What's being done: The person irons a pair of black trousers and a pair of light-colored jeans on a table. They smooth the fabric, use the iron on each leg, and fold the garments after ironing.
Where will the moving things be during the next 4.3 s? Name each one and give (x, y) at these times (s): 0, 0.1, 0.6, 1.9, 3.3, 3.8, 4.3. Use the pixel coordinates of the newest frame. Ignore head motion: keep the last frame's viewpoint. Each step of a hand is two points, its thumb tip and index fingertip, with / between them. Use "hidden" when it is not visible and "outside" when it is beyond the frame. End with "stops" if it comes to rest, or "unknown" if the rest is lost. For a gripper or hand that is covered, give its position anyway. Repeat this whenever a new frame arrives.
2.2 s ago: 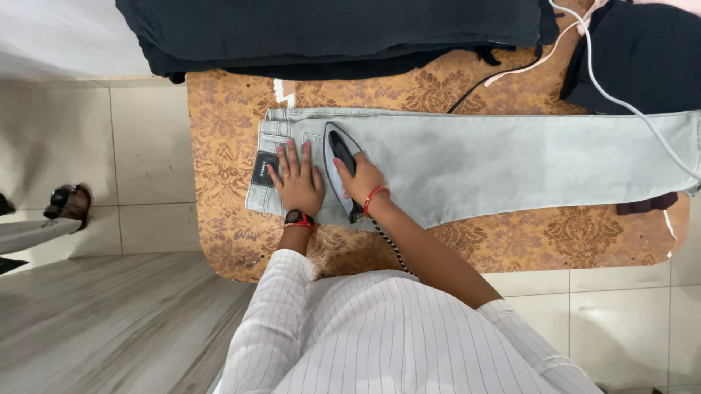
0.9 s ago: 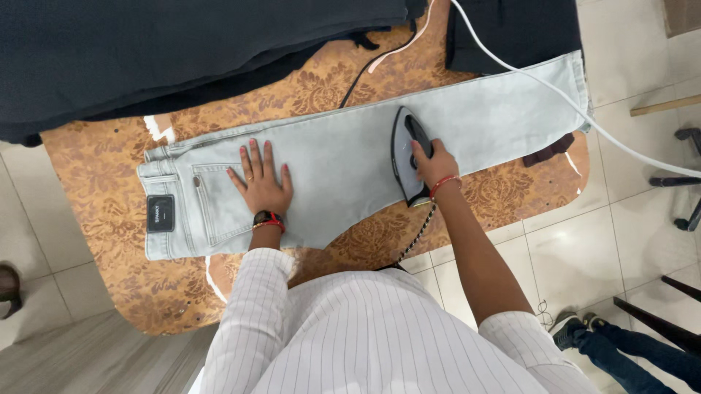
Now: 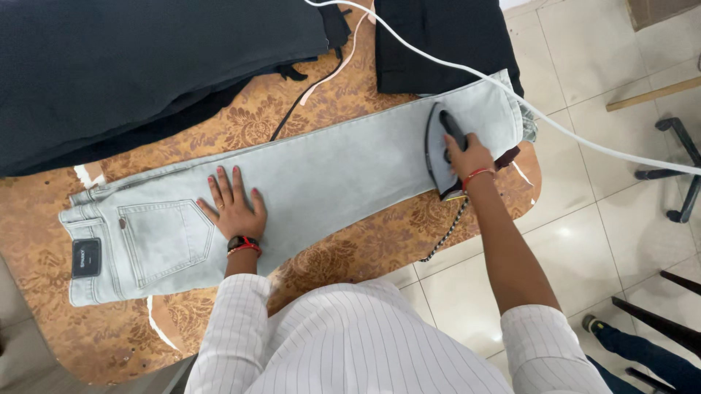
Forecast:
grey and black clothes iron: (446, 150) (478, 136) (409, 226) (296, 212) (310, 196) (354, 178) (424, 163)
light grey jeans: (307, 192) (307, 192) (300, 190) (280, 227) stops
left hand: (253, 193)/(235, 169) (252, 191)/(234, 167) (218, 181)/(202, 158) (209, 270)/(198, 253) (231, 211)/(205, 184) (239, 197)/(213, 176) (239, 194)/(212, 172)
right hand: (446, 140)/(464, 144) (475, 125)/(496, 131) (416, 238)/(422, 221) (287, 232)/(300, 211) (296, 195)/(320, 193) (344, 172)/(367, 173) (414, 149)/(430, 160)

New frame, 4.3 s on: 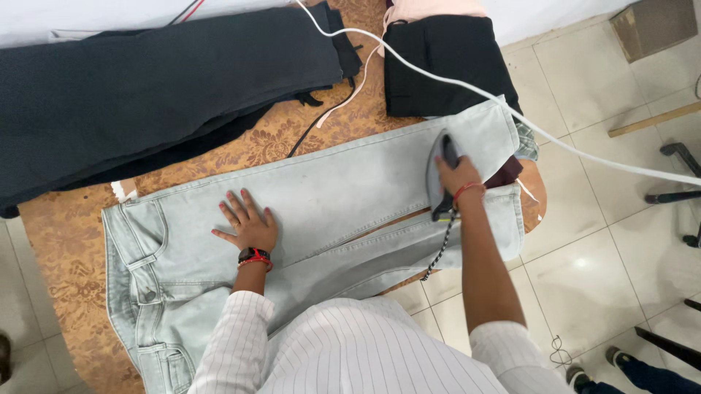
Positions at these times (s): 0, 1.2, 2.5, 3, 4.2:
grey and black clothes iron: (444, 172) (361, 198) (373, 184) (405, 176) (488, 167)
light grey jeans: (307, 234) (320, 236) (347, 206) stops
left hand: (269, 206)/(244, 185) (290, 204)/(273, 183) (335, 198)/(316, 171) stops
right hand: (435, 158)/(449, 169) (498, 148)/(512, 138) (368, 181)/(375, 149) (407, 172)/(417, 142) (503, 147)/(533, 144)

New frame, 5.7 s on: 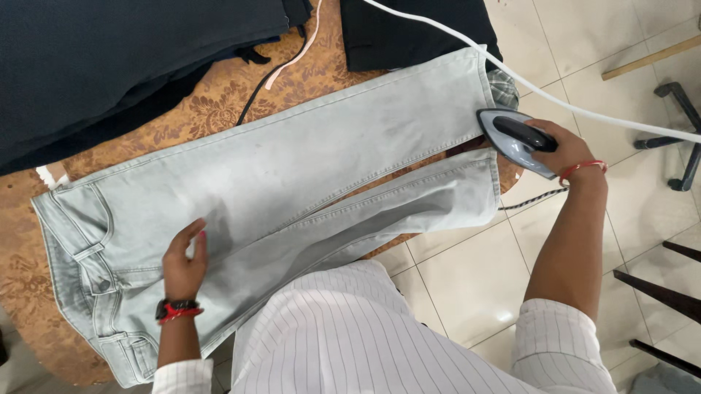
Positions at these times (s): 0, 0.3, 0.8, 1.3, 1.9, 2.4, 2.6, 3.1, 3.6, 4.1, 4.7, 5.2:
grey and black clothes iron: (519, 139) (516, 115) (400, 8) (410, 14) stops
light grey jeans: (268, 213) (268, 213) (268, 213) (268, 217) (286, 207) (252, 192) (265, 188) (259, 187) (267, 187) (269, 185) (82, 244) outside
left hand: (202, 234)/(200, 220) (173, 282)/(172, 274) (159, 313)/(156, 304) (144, 374)/(150, 377) (145, 358)/(147, 352) (20, 277)/(39, 264) (121, 249)/(81, 249) (109, 273)/(124, 287) (137, 267)/(146, 270) (124, 256)/(142, 252) outside outside
right hand: (533, 158)/(532, 126) (537, 133)/(529, 103) (425, 18)/outside (464, 94)/(484, 61) (517, 208)/(504, 211) (511, 78)/(508, 76) (430, 124)/(456, 107) (480, 142)/(483, 151) (438, 154)/(433, 158) (446, 127)/(443, 133) (391, 72)/(387, 73) outside/(293, 1)

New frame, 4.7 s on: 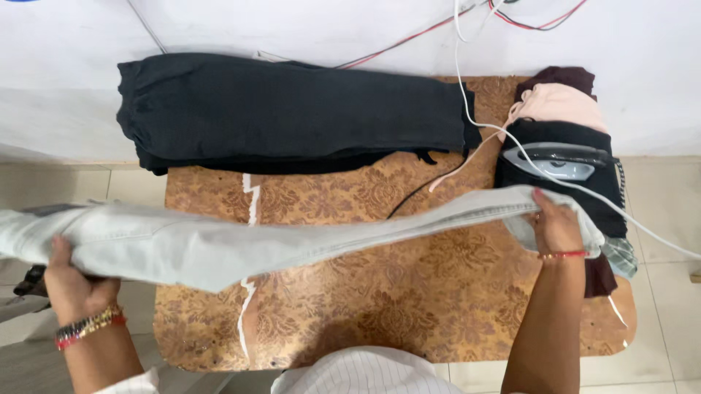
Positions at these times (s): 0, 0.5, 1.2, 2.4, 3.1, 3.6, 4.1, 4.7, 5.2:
grey and black clothes iron: (555, 162) (555, 162) (555, 162) (555, 162) (555, 162) (555, 162) (569, 137) (587, 256) (543, 288)
light grey jeans: (296, 243) (270, 80) (284, 92) (297, 76) stops
left hand: (53, 237)/(81, 220) (115, 92)/(86, 97) (261, 131)/(253, 103) (287, 156)/(280, 132) (360, 262)/(363, 235) (388, 263)/(366, 228) (395, 258)/(363, 220) (386, 254)/(355, 221) (474, 245)/(463, 217)
right hand: (544, 192)/(536, 191) (456, 103)/(454, 104) (473, 97)/(460, 100) (428, 171)/(459, 165) (416, 226)/(433, 210) (464, 220)/(474, 207) (580, 150)/(597, 121) (598, 278)/(603, 253) (536, 318)/(540, 294)

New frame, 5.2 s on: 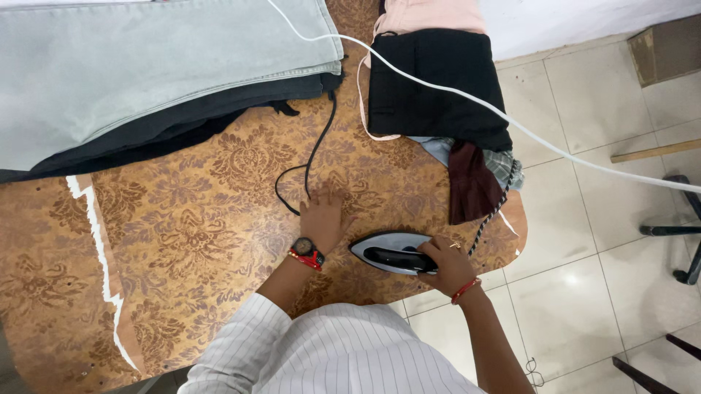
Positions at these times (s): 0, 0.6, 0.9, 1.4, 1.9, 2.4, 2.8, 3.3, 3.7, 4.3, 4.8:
grey and black clothes iron: (399, 254) (396, 251) (396, 251) (396, 251) (396, 251) (396, 251) (396, 251) (396, 251) (396, 251) (392, 255) (454, 257)
black trousers: (436, 88) (436, 88) (436, 88) (447, 86) (405, 145) (273, 194) (253, 205) (221, 188) (217, 166) (235, 203) (235, 203)
left hand: (352, 216)/(338, 190) (341, 221)/(332, 195) (339, 220)/(332, 196) (340, 219)/(331, 199) (298, 175)/(313, 169) (120, 251)/(45, 248) (64, 235)/(51, 230) (23, 289)/(24, 286) outside (107, 322)/(103, 313) (297, 272)/(285, 239)
right hand: (421, 276)/(421, 251) (415, 136)/(404, 141) (418, 123)/(409, 130) (441, 109)/(432, 116) (352, 210)/(351, 220) (366, 211)/(368, 186) (407, 136)/(410, 113) (389, 117)/(390, 110) (424, 49)/(419, 43) (424, 259)/(427, 232) (487, 249)/(494, 236)

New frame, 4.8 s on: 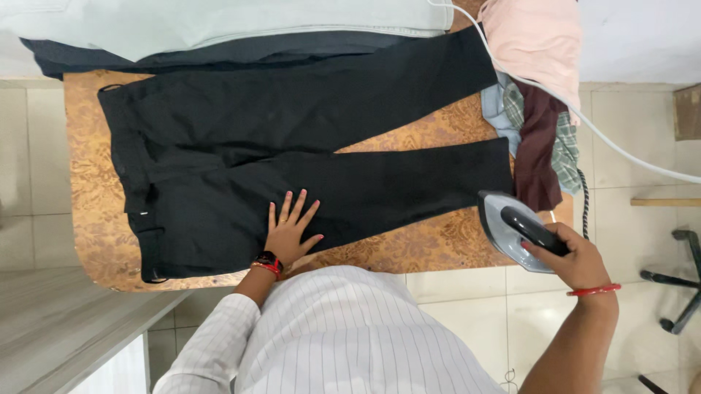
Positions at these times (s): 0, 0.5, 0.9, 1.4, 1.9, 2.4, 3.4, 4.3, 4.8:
grey and black clothes iron: (521, 231) (355, 236) (219, 236) (226, 213) (283, 217) (317, 208) (222, 231) (395, 194) (296, 216)
left hand: (322, 237)/(318, 202) (292, 223)/(287, 200) (193, 212)/(196, 202) (198, 200)/(182, 185) (330, 228)/(329, 204) (334, 232)/(335, 222) (178, 230)/(145, 215) (155, 231)/(140, 212) (270, 211)/(261, 186)
right hand: (521, 248)/(529, 238) (367, 227)/(370, 223) (258, 224)/(268, 220) (294, 203)/(302, 186) (515, 176)/(505, 177) (585, 219)/(589, 226) (263, 241)/(272, 217) (431, 186)/(454, 193) (313, 222)/(332, 212)

